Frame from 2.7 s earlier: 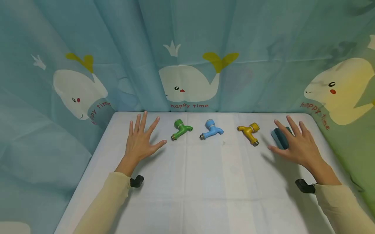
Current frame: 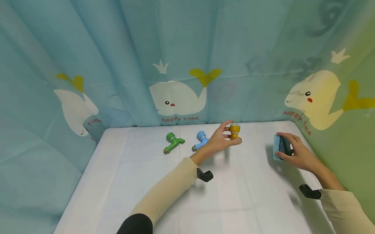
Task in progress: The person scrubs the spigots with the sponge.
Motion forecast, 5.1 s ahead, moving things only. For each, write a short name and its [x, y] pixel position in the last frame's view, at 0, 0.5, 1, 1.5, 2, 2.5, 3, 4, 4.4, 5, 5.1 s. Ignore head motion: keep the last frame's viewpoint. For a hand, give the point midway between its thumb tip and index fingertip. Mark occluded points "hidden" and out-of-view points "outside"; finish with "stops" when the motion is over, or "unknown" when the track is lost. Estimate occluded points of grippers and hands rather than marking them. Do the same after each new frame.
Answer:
yellow spigot: [235, 133] [211, 135] [209, 135] [203, 136] [199, 137] [198, 141] [197, 140] [194, 141] [196, 144] stops
blue sponge with dark scouring side: [281, 148] [273, 147] [247, 141] [217, 145] [211, 150] [215, 150] [210, 151] [209, 155] [213, 148] [215, 141] [211, 140]
left hand: [237, 130] [207, 127] [206, 130] [202, 133] [199, 136] [198, 140] [193, 140] [193, 140] [194, 142] stops
right hand: [279, 144] [270, 144] [246, 138] [214, 142] [210, 149] [209, 152] [209, 148] [205, 153] [208, 150] stops

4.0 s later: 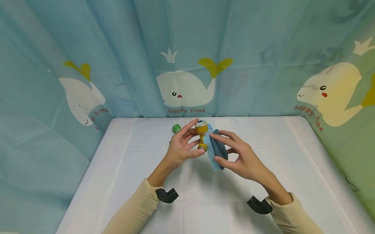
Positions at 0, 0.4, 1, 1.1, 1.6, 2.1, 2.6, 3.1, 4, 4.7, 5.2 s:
yellow spigot: [202, 135] [203, 138] [203, 139] [202, 138] [203, 144] [204, 140] [202, 140] [200, 136] [199, 134] [200, 141] [198, 138]
blue sponge with dark scouring side: [217, 149] [221, 142] [223, 134] [219, 133] [215, 135] [217, 140] [215, 147] [217, 142] [210, 143] [216, 146] [213, 150]
left hand: [201, 133] [201, 136] [202, 137] [202, 137] [203, 140] [200, 140] [199, 140] [197, 136] [196, 137] [197, 143] [196, 140]
right hand: [213, 147] [215, 144] [216, 142] [214, 142] [212, 139] [215, 137] [213, 143] [219, 137] [214, 136] [212, 142] [212, 145]

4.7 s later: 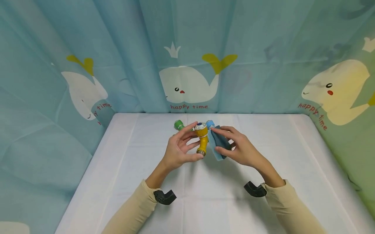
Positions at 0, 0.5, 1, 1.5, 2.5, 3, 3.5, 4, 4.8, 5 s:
yellow spigot: [203, 137] [200, 134] [200, 134] [200, 135] [200, 136] [204, 145] [204, 148] [204, 147] [198, 135] [199, 135]
blue sponge with dark scouring side: [219, 143] [215, 147] [214, 144] [217, 142] [218, 129] [216, 134] [220, 132] [221, 134] [215, 146] [212, 146]
left hand: [200, 139] [198, 136] [199, 135] [199, 136] [199, 135] [205, 146] [207, 151] [207, 150] [196, 135] [198, 136]
right hand: [214, 139] [214, 141] [211, 145] [211, 144] [214, 132] [212, 132] [214, 133] [215, 132] [209, 146] [208, 146]

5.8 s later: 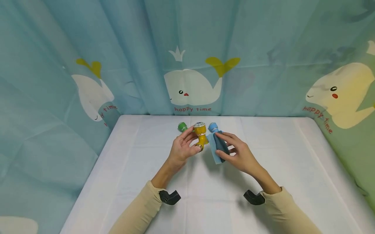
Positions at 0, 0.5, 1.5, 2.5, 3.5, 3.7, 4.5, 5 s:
yellow spigot: [202, 136] [195, 140] [201, 144] [203, 141] [202, 139] [202, 139] [200, 135] [203, 135]
blue sponge with dark scouring side: [219, 148] [228, 149] [233, 149] [218, 140] [220, 139] [216, 143] [220, 139] [218, 142]
right hand: [216, 143] [228, 144] [232, 144] [213, 143] [214, 141] [212, 142] [216, 138] [221, 136]

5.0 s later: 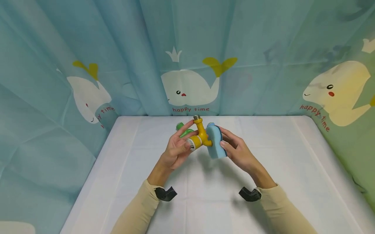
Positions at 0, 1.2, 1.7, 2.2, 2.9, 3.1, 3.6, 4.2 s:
yellow spigot: [201, 135] [203, 139] [207, 146] [206, 148] [207, 150] [209, 148] [202, 136] [202, 140]
blue sponge with dark scouring side: [216, 142] [216, 141] [217, 130] [221, 131] [221, 135] [225, 129] [214, 145] [215, 144]
left hand: [192, 132] [199, 137] [205, 141] [207, 148] [210, 153] [209, 151] [202, 138] [201, 142]
right hand: [219, 135] [213, 141] [214, 135] [216, 134] [218, 136] [221, 130] [214, 141] [211, 146]

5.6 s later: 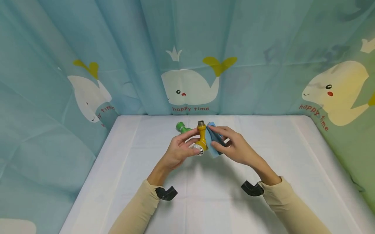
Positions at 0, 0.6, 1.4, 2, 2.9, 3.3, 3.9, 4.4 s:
yellow spigot: [202, 139] [202, 134] [199, 140] [199, 138] [218, 139] [237, 133] [252, 134] [254, 134]
blue sponge with dark scouring side: [216, 140] [217, 140] [230, 141] [218, 140] [257, 152] [285, 155] [293, 155] [290, 155]
left hand: [199, 139] [199, 134] [199, 136] [201, 135] [223, 137] [243, 131] [256, 135] [259, 136]
right hand: [212, 137] [212, 141] [226, 139] [213, 144] [255, 150] [283, 152] [295, 149] [292, 150]

